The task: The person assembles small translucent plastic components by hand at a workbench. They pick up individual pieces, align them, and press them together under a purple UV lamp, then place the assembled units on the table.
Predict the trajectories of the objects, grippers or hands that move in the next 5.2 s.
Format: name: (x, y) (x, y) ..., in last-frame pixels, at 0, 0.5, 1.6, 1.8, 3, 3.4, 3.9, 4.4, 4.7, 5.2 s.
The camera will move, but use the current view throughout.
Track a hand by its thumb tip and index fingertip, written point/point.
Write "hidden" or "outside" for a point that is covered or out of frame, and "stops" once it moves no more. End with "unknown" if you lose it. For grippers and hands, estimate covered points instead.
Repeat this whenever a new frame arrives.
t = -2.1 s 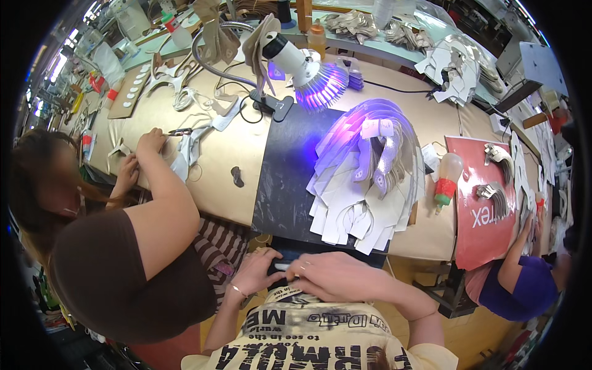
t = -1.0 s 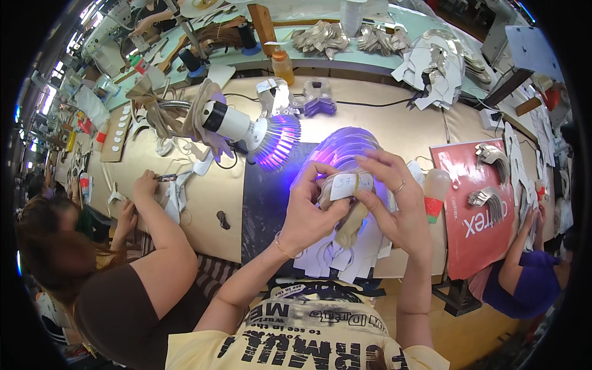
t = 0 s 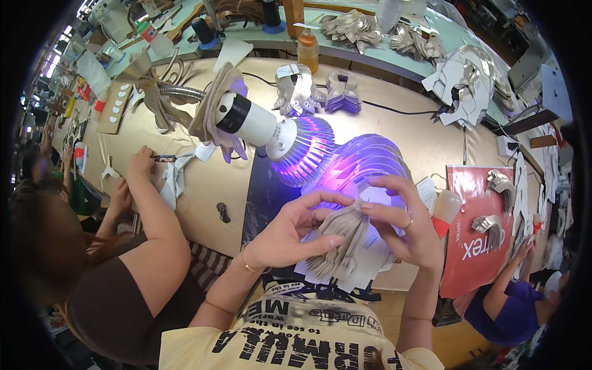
labelled bundle of metallic U-shaped pieces: (340, 236) (345, 242) (343, 244) (337, 243) (380, 106) (375, 98) stops
left hand: (341, 240)/(348, 199) (340, 221)/(352, 200) (339, 247)/(338, 186) (342, 262)/(333, 189) (291, 196)/(284, 185) (296, 202)/(292, 188) (306, 210)/(301, 198) (302, 212)/(300, 199) (303, 211)/(299, 198) (297, 197)/(297, 190)
right hand: (372, 221)/(359, 207) (369, 234)/(370, 224) (361, 239)/(358, 232) (358, 239)/(351, 219) (393, 99)/(396, 96) (343, 76)/(331, 58) (307, 85)/(301, 71) (294, 88)/(299, 73) (291, 82)/(293, 68) (300, 91)/(297, 71)

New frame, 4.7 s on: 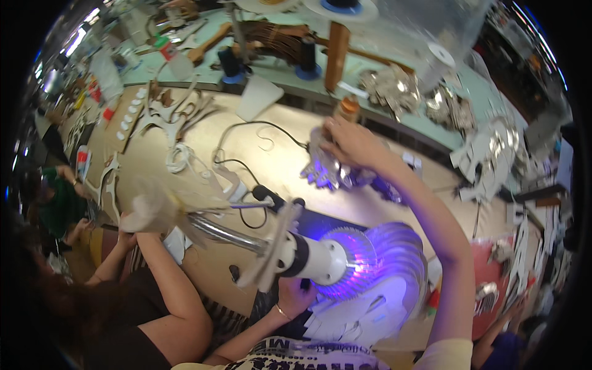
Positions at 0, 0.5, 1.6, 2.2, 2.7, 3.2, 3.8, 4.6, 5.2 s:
thick bundle of metallic U-shaped pieces: (327, 160) (332, 159) (330, 158) (330, 158) (330, 158) (330, 158) (337, 161) stops
large stack of white shoe uppers: (372, 289) (372, 289) (387, 282) (387, 284) (383, 286) (372, 290) stops
left hand: (316, 278)/(314, 266) (314, 270)/(315, 263) (376, 305)/(371, 264) (379, 306)/(377, 267) (371, 294)/(370, 260) (330, 255)/(337, 233) (313, 162)/(303, 148) (328, 154)/(304, 137) (319, 147)/(308, 139)
right hand: (323, 146)/(325, 129) (333, 163)/(332, 137) (398, 226)/(399, 225) (406, 233)/(411, 236) (404, 224)/(400, 226) (366, 176)/(364, 159) (353, 153)/(349, 142) (349, 152)/(342, 138) (353, 153)/(346, 137)

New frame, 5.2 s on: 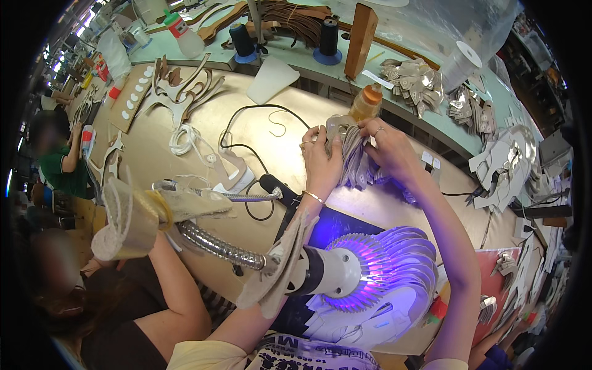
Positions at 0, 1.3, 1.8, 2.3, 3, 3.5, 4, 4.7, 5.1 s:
thick bundle of metallic U-shaped pieces: (356, 155) (355, 161) (356, 160) (358, 171) (387, 194) (378, 162) (361, 175) stops
thin bundle of metallic U-shaped pieces: (333, 135) (335, 139) (338, 137) (339, 132) (305, 240) (285, 302) (293, 293) (293, 268) (293, 268)
glue bottle with red tape and green cap: (438, 307) (438, 307) (438, 307) (438, 307) (438, 307) (438, 307) (438, 307) (438, 307) (450, 294)
left hand: (335, 137)/(322, 127) (337, 142)/(332, 135) (342, 134)/(339, 140) (344, 128)/(331, 132) (307, 220)/(310, 209) (267, 292)/(286, 274) (290, 279)/(291, 275) (337, 283)/(332, 248) (372, 285)/(355, 229)
right hand: (371, 147)/(364, 129) (372, 151)/(363, 141) (372, 153)/(367, 146) (376, 166)/(367, 160) (396, 186)/(401, 163) (373, 175)/(382, 146) (407, 294)/(428, 276) (413, 295)/(441, 269) (435, 292)/(461, 287)

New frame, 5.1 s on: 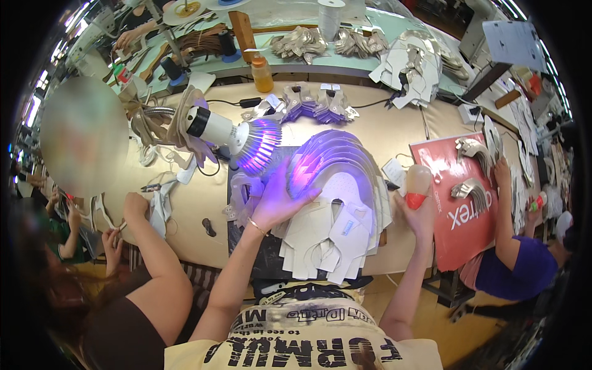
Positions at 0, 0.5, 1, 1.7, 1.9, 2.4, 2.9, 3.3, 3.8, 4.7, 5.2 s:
thick bundle of metallic U-shaped pieces: (265, 108) (265, 108) (265, 108) (265, 108) (265, 108) (265, 108) (270, 109) (268, 119) (262, 114) (350, 192) (335, 187)
large stack of white shoe uppers: (333, 205) (330, 209) (421, 202) (459, 216) (431, 208) (422, 201) stops
glue bottle with red tape and green cap: (417, 187) (402, 206) (489, 213) (499, 244) (468, 216) (457, 203) (440, 160) (369, 127) (374, 132) stops
small white paper label: (273, 101) (273, 101) (273, 101) (273, 101) (273, 101) (273, 101) (272, 102) (267, 109) (245, 111) (304, 161) (353, 204)
left hand: (319, 193)/(287, 157) (324, 209)/(290, 171) (420, 209)/(383, 157) (455, 221)/(434, 176) (418, 210)/(405, 178) (376, 193)/(374, 186) (272, 124)/(273, 108) (267, 116)/(257, 105) (253, 112)/(242, 110) (343, 214)/(336, 186) (337, 213)/(334, 186)
right hand: (402, 193)/(429, 180) (407, 223)/(394, 199) (491, 236)/(494, 205) (491, 255)/(492, 240) (465, 228)/(464, 214) (458, 215)/(456, 200) (438, 171)/(443, 152) (364, 144)/(385, 123) (363, 191)/(371, 175) (353, 197)/(360, 182) (354, 192)/(355, 183)

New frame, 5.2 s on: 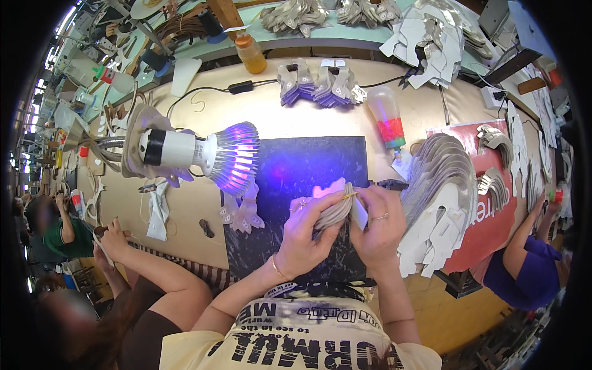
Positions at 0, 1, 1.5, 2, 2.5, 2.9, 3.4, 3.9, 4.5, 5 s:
thick bundle of metallic U-shaped pieces: (333, 206) (294, 210) (305, 220) (305, 217) (306, 215) (299, 189) (283, 203) (277, 201) (235, 178) (226, 186)
thin bundle of metallic U-shaped pieces: (241, 207) (241, 207) (241, 207) (241, 207) (241, 207) (241, 207) (250, 226) (277, 234) (276, 244) (285, 240)
small white paper label: (358, 214) (289, 119) (289, 119) (289, 119) (289, 119) (289, 119) hidden hidden hidden hidden
left hand: (339, 223)/(336, 194) (280, 226)/(267, 192) (307, 204)/(311, 183) (307, 212)/(307, 177) (317, 217)/(314, 170) (296, 177)/(292, 149) (274, 210)/(264, 194) (286, 232)/(274, 203) (284, 238)/(277, 211) (287, 224)/(288, 205)
right hand: (359, 200)/(361, 191) (367, 209)/(349, 203) (353, 204)/(359, 165) (336, 203)/(337, 181) (330, 212)/(344, 172) (309, 170)/(312, 165) (304, 189)/(299, 181) (295, 166)/(294, 158) (251, 137)/(252, 123) (309, 241)/(311, 233)

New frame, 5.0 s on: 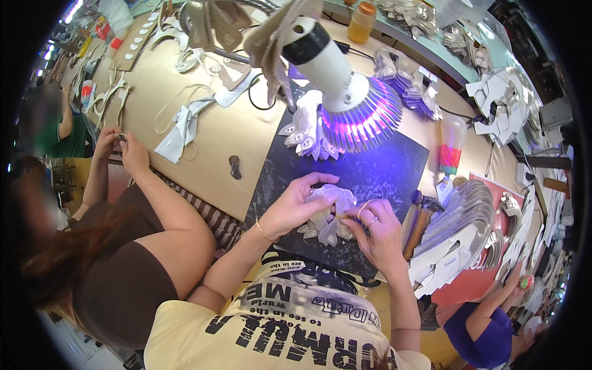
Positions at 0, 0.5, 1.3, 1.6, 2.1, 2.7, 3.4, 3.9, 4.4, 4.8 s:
thin bundle of metallic U-shaped pieces: (330, 214) (345, 210) (356, 213) (354, 225) (360, 227) (365, 218) (357, 227) (353, 221) (352, 220) (348, 189)
yellow rubber band: (343, 216) (372, 212) (378, 239) (388, 223) (403, 197) (419, 167) stops
left hand: (333, 198)/(336, 179) (350, 208)/(352, 193) (346, 182)/(352, 176) (357, 203)/(362, 193) (373, 214)/(379, 204) (371, 215)/(371, 209) (351, 219)/(350, 225) (352, 217)/(349, 219) (350, 214)/(345, 221) (344, 188)/(344, 162)
right hand: (347, 223)/(353, 216) (357, 216)/(361, 208) (371, 251)/(376, 253) (378, 235)/(381, 223) (431, 189)/(429, 164) (373, 206)/(385, 194) (356, 206)/(356, 207) (359, 210)/(358, 204) (359, 210)/(357, 203) (353, 192)/(363, 182)

